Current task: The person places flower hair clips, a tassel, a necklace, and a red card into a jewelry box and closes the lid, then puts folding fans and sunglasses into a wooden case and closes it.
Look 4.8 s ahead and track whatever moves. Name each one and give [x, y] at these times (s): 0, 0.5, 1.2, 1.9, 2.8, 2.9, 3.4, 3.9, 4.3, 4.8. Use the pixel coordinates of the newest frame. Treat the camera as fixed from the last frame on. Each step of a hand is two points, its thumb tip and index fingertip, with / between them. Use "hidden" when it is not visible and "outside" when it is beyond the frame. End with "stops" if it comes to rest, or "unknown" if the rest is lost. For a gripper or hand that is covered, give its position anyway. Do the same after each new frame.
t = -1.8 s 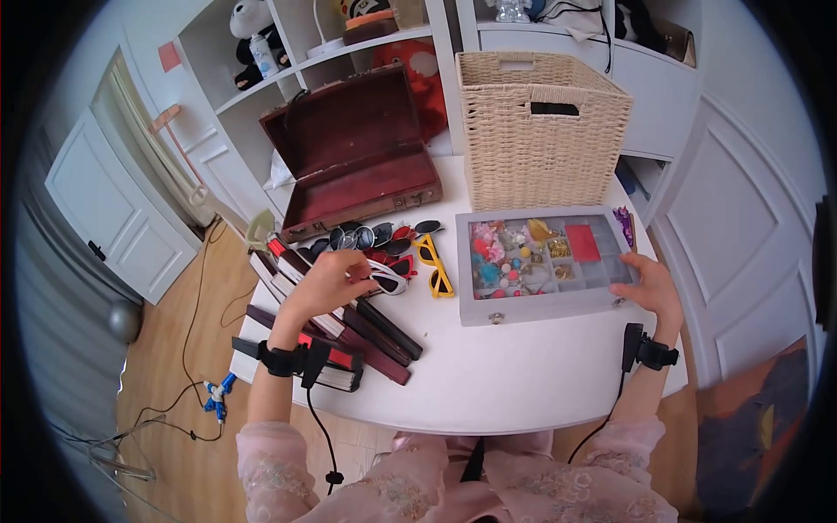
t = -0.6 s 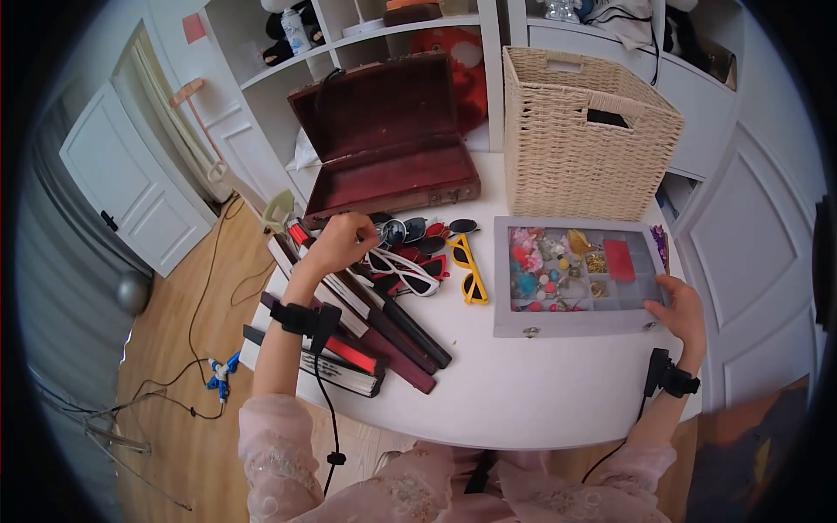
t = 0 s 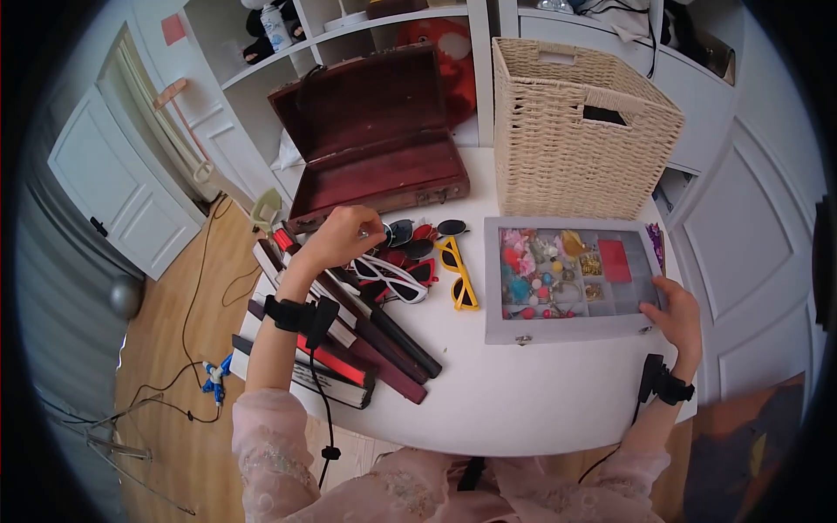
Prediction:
white cat-eye sunglasses: [390, 278] [387, 276] [376, 279] [388, 277] [382, 265] [379, 269] [373, 254] [377, 243] [388, 236] [387, 213]
left hand: [381, 238]/[378, 232] [354, 252]/[354, 244] [338, 256]/[341, 235] [354, 262]/[356, 247] [353, 247]/[354, 240] [349, 245]/[350, 238] [348, 236]/[349, 226] [344, 224]/[348, 217] stops
right hand: [647, 309]/[659, 282] [649, 304]/[657, 276] [489, 274]/[488, 253] [418, 249]/[418, 247] [425, 255]/[426, 255] [421, 259]/[423, 259] [414, 261]/[414, 258] [417, 251]/[419, 246] [432, 229]/[436, 225] [424, 188]/[426, 184]

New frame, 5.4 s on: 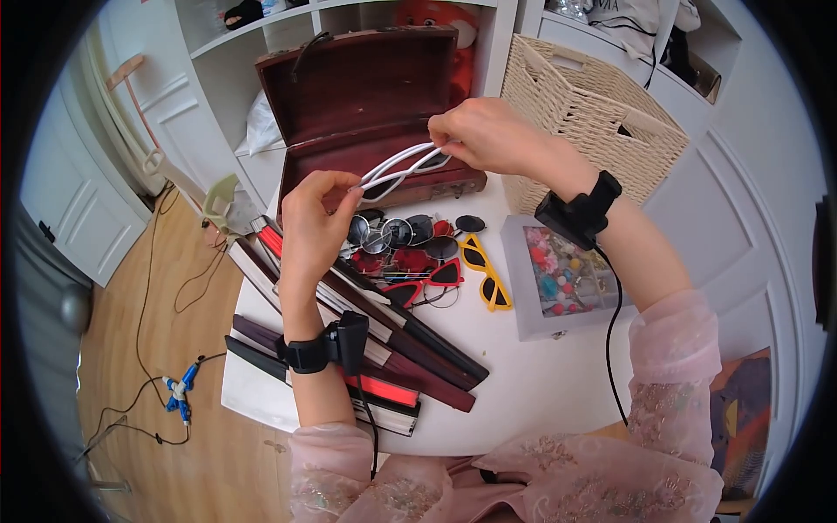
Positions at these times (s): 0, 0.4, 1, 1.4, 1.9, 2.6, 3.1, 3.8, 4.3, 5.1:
white cat-eye sunglasses: [403, 171] [397, 169] [393, 172] [390, 174] [385, 168] [415, 149] [422, 152] [428, 264] [455, 282] [455, 282]
left hand: [356, 192]/[353, 180] [357, 193]/[353, 179] [353, 188]/[353, 177] [351, 187]/[351, 175] [342, 185]/[340, 171] [331, 184]/[327, 175] [325, 185]/[321, 178] [298, 188]/[296, 184] [308, 190]/[304, 187] [315, 192]/[310, 189]
right hand: [447, 143]/[451, 142] [450, 141]/[450, 133] [450, 145]/[451, 137] [446, 147]/[446, 140] [439, 141]/[440, 136] [454, 130]/[455, 128] [465, 133]/[464, 133] [474, 243]/[473, 234] [432, 355]/[441, 339] [426, 358]/[432, 341]

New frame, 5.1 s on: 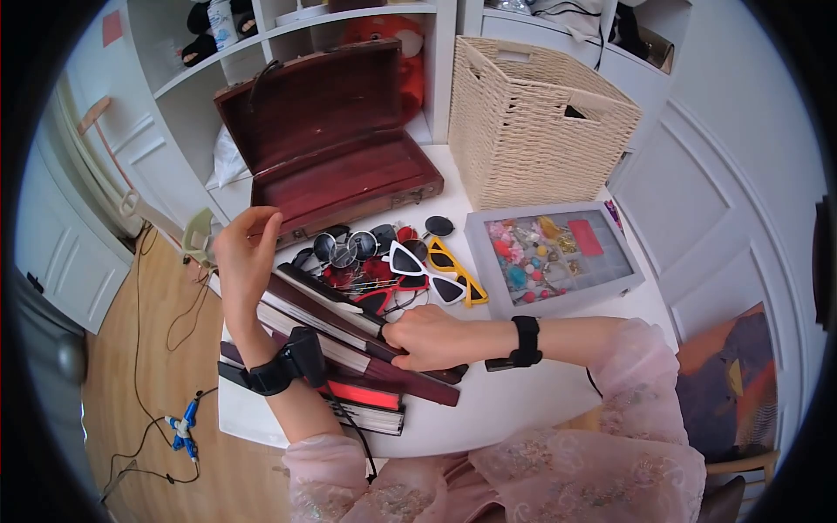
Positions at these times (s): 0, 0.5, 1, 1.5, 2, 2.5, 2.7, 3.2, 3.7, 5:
dark purple folding fan with printed white paper: [368, 333] [370, 333] [383, 246] [368, 225] [361, 217] [350, 205] [351, 203] [349, 196] [344, 190] [314, 175]
left hand: [276, 216]/[271, 213] [261, 212]/[258, 211] [275, 204]/[279, 220] [318, 190]/[334, 194] [309, 187]/[324, 187] [295, 186]/[309, 182] [293, 185]/[307, 182] [297, 187]/[310, 179] [295, 186]/[307, 177] [231, 202]/[244, 192]
right hand: [403, 360]/[406, 343] [417, 361]/[423, 347] [429, 289]/[440, 277] [423, 280]/[431, 266] [431, 277]/[429, 261] [435, 267]/[429, 247] [436, 261]/[430, 243] [445, 243]/[441, 229] [447, 228]/[441, 214] [423, 169]/[419, 157]

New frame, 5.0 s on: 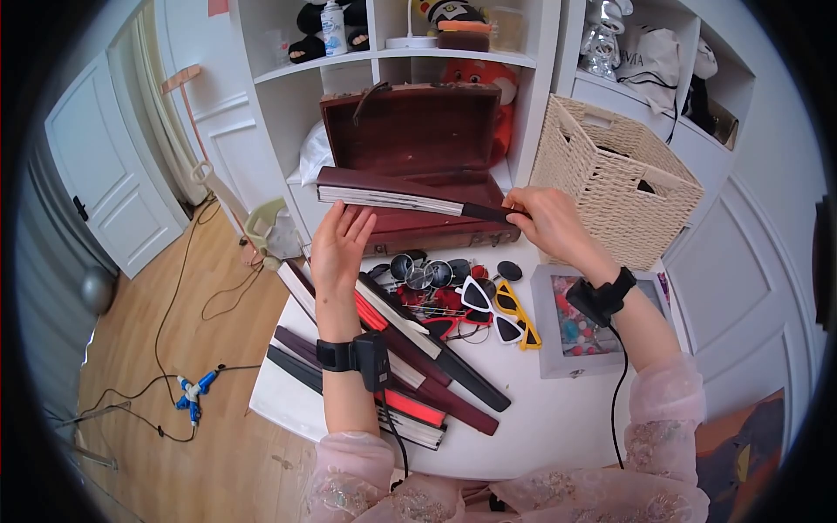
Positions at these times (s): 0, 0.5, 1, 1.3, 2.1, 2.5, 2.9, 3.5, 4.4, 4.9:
dark purple folding fan with printed white paper: [417, 200] [421, 200] [464, 211] [476, 223] [450, 234] [438, 235] [416, 225] [415, 229] stops
left hand: [334, 203]/[347, 198] [312, 211]/[317, 206] [271, 224]/[284, 219] [281, 217]/[293, 211] [401, 230]/[403, 228] [342, 211]/[347, 214] [333, 210]/[340, 214] stops
right hand: [514, 217]/[513, 206] [511, 208]/[509, 198] [510, 224]/[513, 218] [494, 233]/[502, 234] [473, 247]/[480, 246] [483, 254]/[482, 244] [486, 221]/[483, 218] [478, 222]/[471, 218] [458, 223]/[469, 229] [451, 217]/[469, 234]

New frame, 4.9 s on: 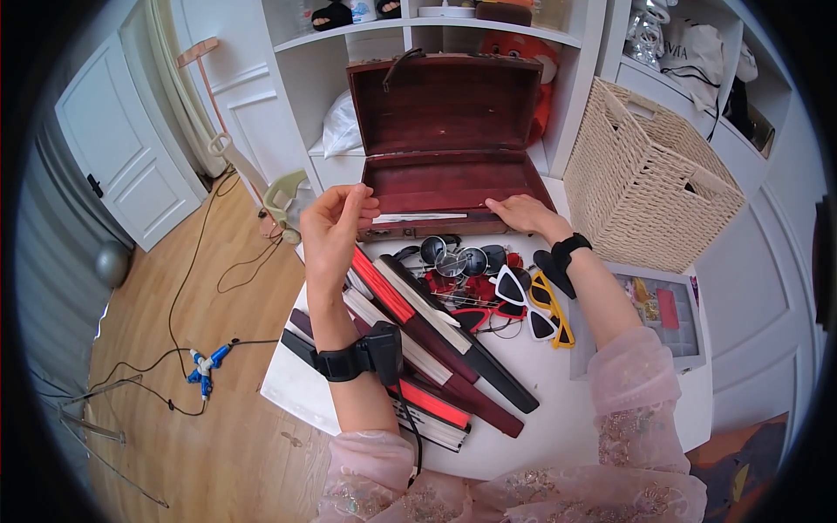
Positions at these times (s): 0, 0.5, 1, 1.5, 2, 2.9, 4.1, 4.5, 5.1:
black folding fan with cream paper: [464, 343] [464, 343] [464, 343] [464, 343] [464, 343] [461, 198] [452, 184] [452, 190] [448, 201]
right hand: [487, 199]/[504, 218] [484, 202]/[496, 213] [478, 204]/[484, 202] [448, 321]/[456, 307] [445, 323]/[453, 304] [477, 165]/[480, 170] [466, 176]/[467, 181] [471, 184]/[474, 196] [500, 203]/[498, 188]

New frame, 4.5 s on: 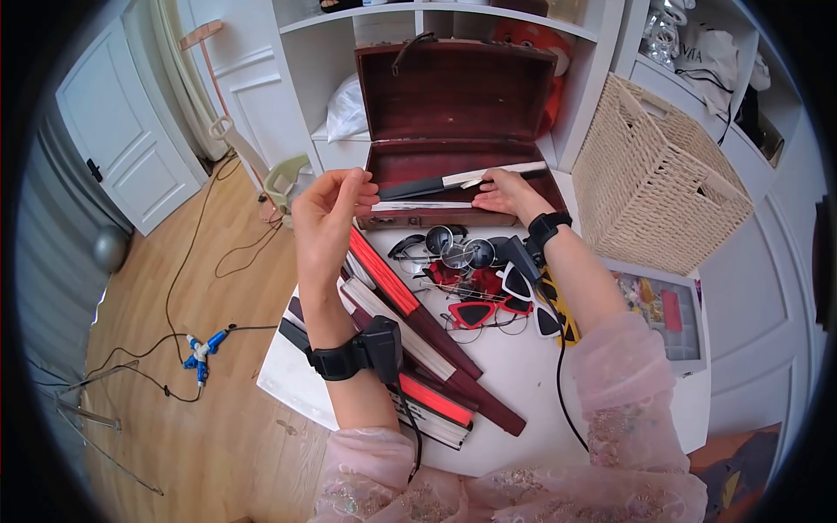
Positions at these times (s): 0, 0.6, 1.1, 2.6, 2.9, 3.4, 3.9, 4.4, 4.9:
maroon folding fan with red paper: [412, 309] [412, 309] [412, 309] [423, 260] [458, 192] [499, 147] [482, 142] [450, 171] [452, 180]
right hand: [480, 174]/[482, 186] [508, 195]/[506, 179] [497, 185]/[497, 175] [395, 234]/[404, 204] [453, 155]/[458, 150] [500, 120]/[512, 109] [481, 149]/[470, 124] [443, 178]/[431, 161] [440, 181]/[433, 172]

